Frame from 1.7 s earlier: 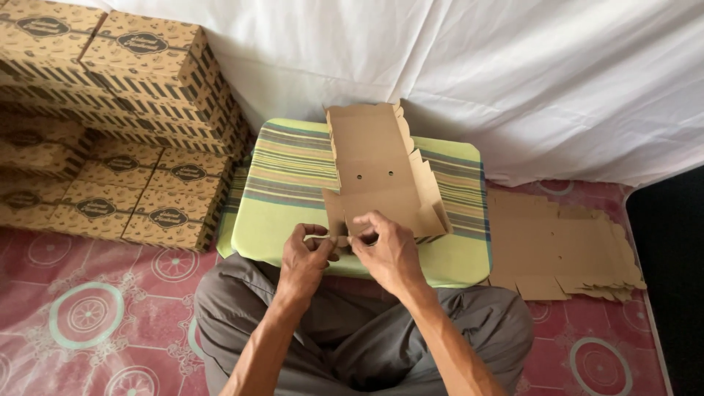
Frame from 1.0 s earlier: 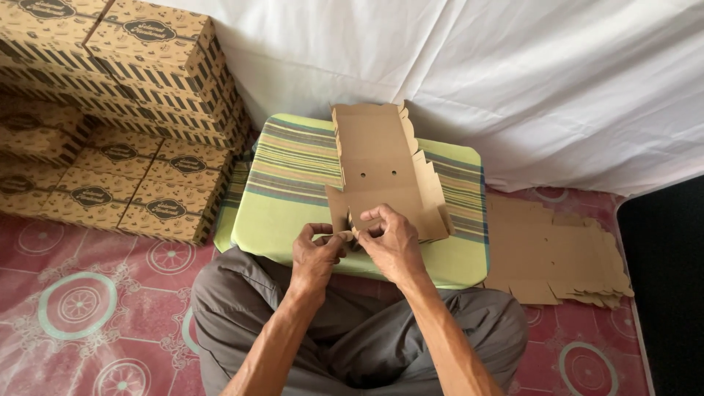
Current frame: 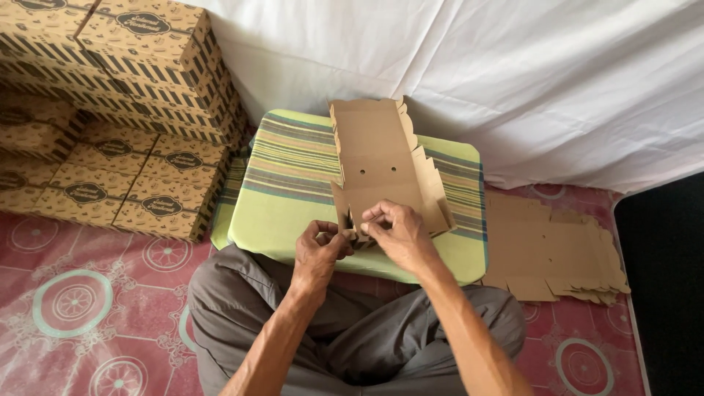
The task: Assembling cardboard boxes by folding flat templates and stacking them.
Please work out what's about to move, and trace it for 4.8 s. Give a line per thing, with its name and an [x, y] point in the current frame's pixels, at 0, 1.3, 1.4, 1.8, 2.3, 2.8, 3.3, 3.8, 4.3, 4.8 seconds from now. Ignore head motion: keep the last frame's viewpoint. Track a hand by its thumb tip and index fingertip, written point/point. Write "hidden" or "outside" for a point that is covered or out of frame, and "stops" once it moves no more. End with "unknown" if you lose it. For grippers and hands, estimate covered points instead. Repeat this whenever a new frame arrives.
brown printed cardboard box: [383, 173] [386, 167] [387, 165] [391, 166] [389, 173] [387, 169] [388, 169] [397, 162] [398, 171] [397, 184]
left hand: [350, 232]/[344, 233] [337, 164]/[331, 177] [345, 155]/[335, 166] [357, 147]/[345, 164] [353, 153]/[347, 161] [341, 155]/[341, 165] [345, 151]/[345, 161] [350, 162]/[351, 176] [349, 178]/[351, 191] [342, 189]/[338, 192]
right hand: [367, 228]/[363, 221] [352, 210]/[356, 204] [346, 219]/[350, 207] [350, 220]/[351, 207] [411, 181]/[421, 174] [436, 184]/[444, 174] [441, 178]/[439, 168] [434, 170]/[434, 160] [359, 195]/[359, 195] [360, 198]/[358, 199]

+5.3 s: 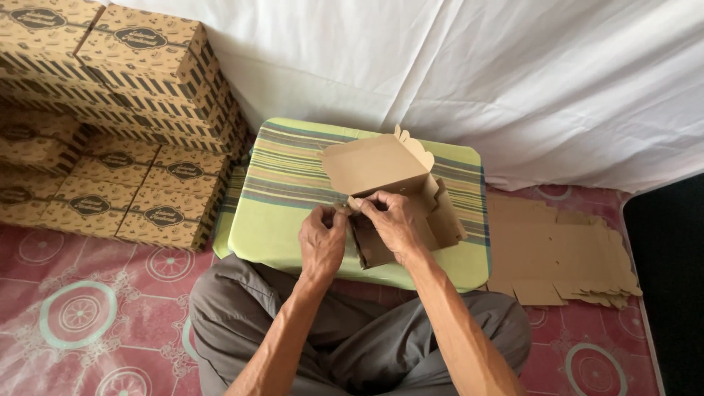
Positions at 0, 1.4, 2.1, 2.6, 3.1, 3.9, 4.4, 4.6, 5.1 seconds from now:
brown printed cardboard box: [393, 194] [392, 195] [392, 194] [373, 190] [345, 180] stops
left hand: [339, 209]/[340, 218] [350, 210]/[349, 221] [338, 205]/[344, 223] [327, 193]/[324, 192] [374, 221]/[362, 223] [374, 229]/[366, 234] [376, 228]/[368, 236] [370, 222]/[361, 229] [363, 229]/[356, 234]
right hand: [352, 202]/[355, 207] [352, 202]/[358, 211] [356, 209]/[357, 212] [442, 198]/[444, 194] [391, 235]/[394, 232] [378, 238]/[388, 236] [375, 237]/[384, 235] [375, 235]/[383, 240] [379, 237]/[379, 246]

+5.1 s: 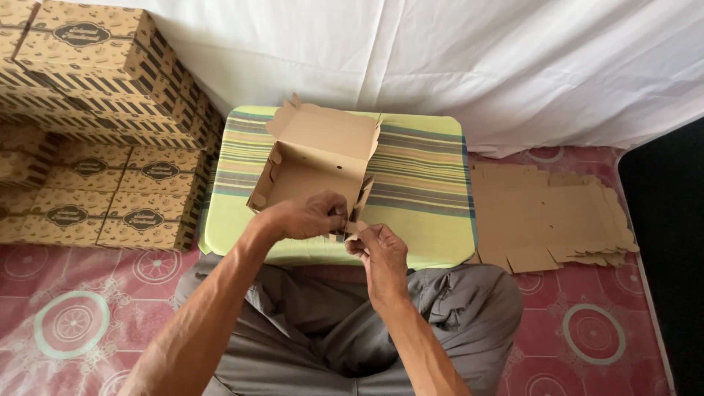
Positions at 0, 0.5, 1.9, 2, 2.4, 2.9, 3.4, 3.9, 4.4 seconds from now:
brown printed cardboard box: [321, 167] [315, 168] [318, 168] [318, 168] [319, 167] [319, 166] [339, 163] [343, 172] [342, 173]
left hand: [340, 219]/[334, 225] [340, 196]/[337, 202] [357, 181]/[353, 185] [355, 175]/[352, 181] [352, 175]/[350, 180] [283, 144]/[265, 138] [295, 171]/[289, 179] [309, 213]/[287, 225] [319, 217]/[288, 233]
right hand: [357, 225]/[358, 235] [362, 214]/[360, 215] [359, 182]/[371, 179] [361, 181]/[371, 178] [373, 174]/[373, 182] [355, 181]/[367, 195] [382, 162]/[392, 175] [378, 219]/[404, 223] [383, 223]/[413, 226]

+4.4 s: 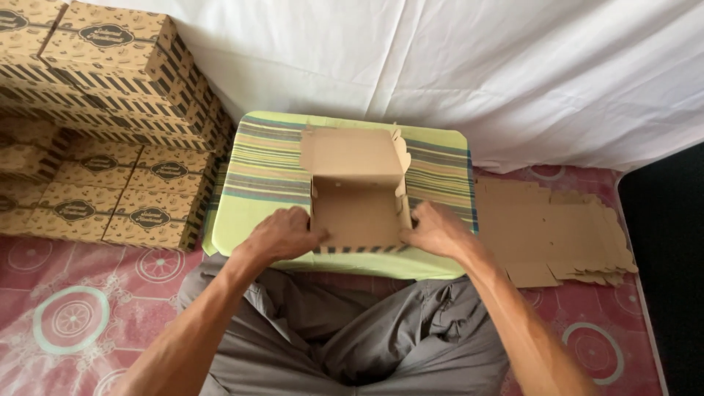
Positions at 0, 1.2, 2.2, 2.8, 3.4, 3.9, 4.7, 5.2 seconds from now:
brown printed cardboard box: [355, 187] [365, 201] [378, 183] [376, 189] [378, 194] [379, 194] [375, 187] [377, 185]
left hand: [331, 229]/[299, 243] [305, 178]/[310, 158] [327, 190]/[335, 181] [330, 191]/[326, 187] [333, 193]/[332, 192] [338, 196]/[334, 195] [332, 201]/[330, 187] [335, 192]/[330, 191]
right hand: [392, 237]/[422, 242] [421, 167]/[427, 160] [321, 173]/[343, 175] [344, 194]/[349, 193] [348, 202]/[352, 200] [355, 204]/[354, 201] [350, 195]/[352, 197] [357, 193]/[354, 191]

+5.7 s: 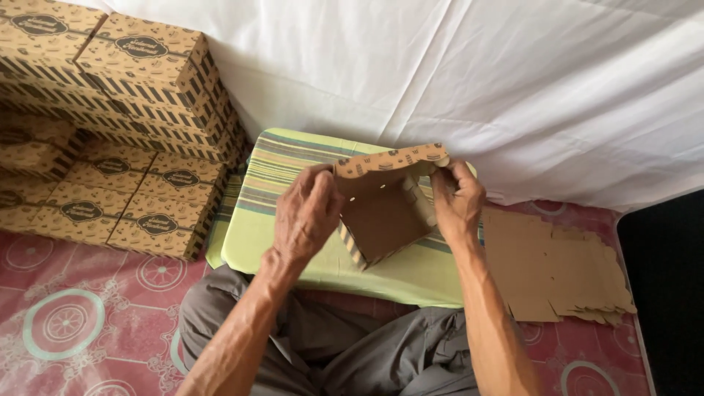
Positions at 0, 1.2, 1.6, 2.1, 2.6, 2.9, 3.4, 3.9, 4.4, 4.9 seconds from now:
brown printed cardboard box: [388, 201] [361, 202] [360, 200] [361, 200] [364, 200] [364, 203] [362, 203] [366, 200] [379, 199] [376, 193]
left hand: [333, 186]/[331, 192] [418, 212]/[415, 203] [413, 210]/[412, 211] [414, 212]/[415, 212] [407, 210]/[411, 199] [412, 212]/[415, 207] [409, 208]/[411, 208] [397, 216]/[425, 201] [329, 164]/[325, 144] [332, 140]/[326, 158]
right hand: [436, 171]/[438, 166] [431, 209]/[431, 205] [429, 208]/[432, 209] [426, 208]/[428, 209] [427, 214]/[430, 205] [426, 217]/[430, 205] [419, 228]/[424, 201] [420, 211]/[441, 189] [453, 170]/[445, 169] [446, 154]/[442, 160]

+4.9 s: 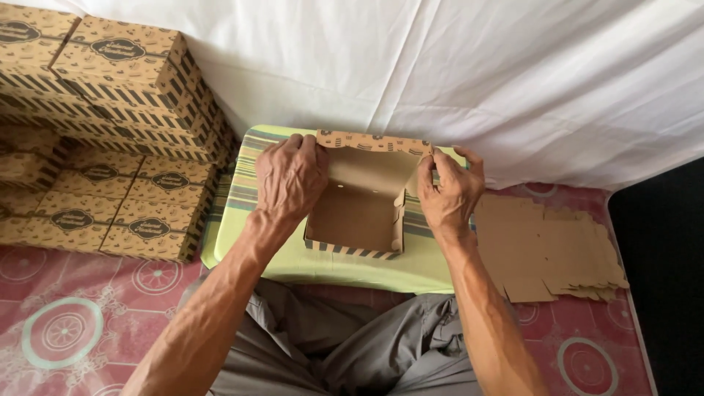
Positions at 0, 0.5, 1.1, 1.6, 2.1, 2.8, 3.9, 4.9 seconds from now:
brown printed cardboard box: [363, 195] [364, 196] [366, 190] [369, 205] [371, 212] stops
left hand: [316, 142]/[312, 161] [316, 146]/[311, 161] [315, 149]/[327, 125] [318, 212]/[329, 198] [323, 237]/[330, 224] [318, 246]/[333, 217] [320, 246]/[335, 213] [345, 246]/[335, 198]
right hand: [433, 153]/[429, 159] [430, 155]/[430, 166] [431, 159]/[424, 138] [425, 221]/[415, 209] [428, 232]/[417, 218] [431, 240]/[419, 222] [428, 251]/[422, 226] [410, 251]/[423, 215]

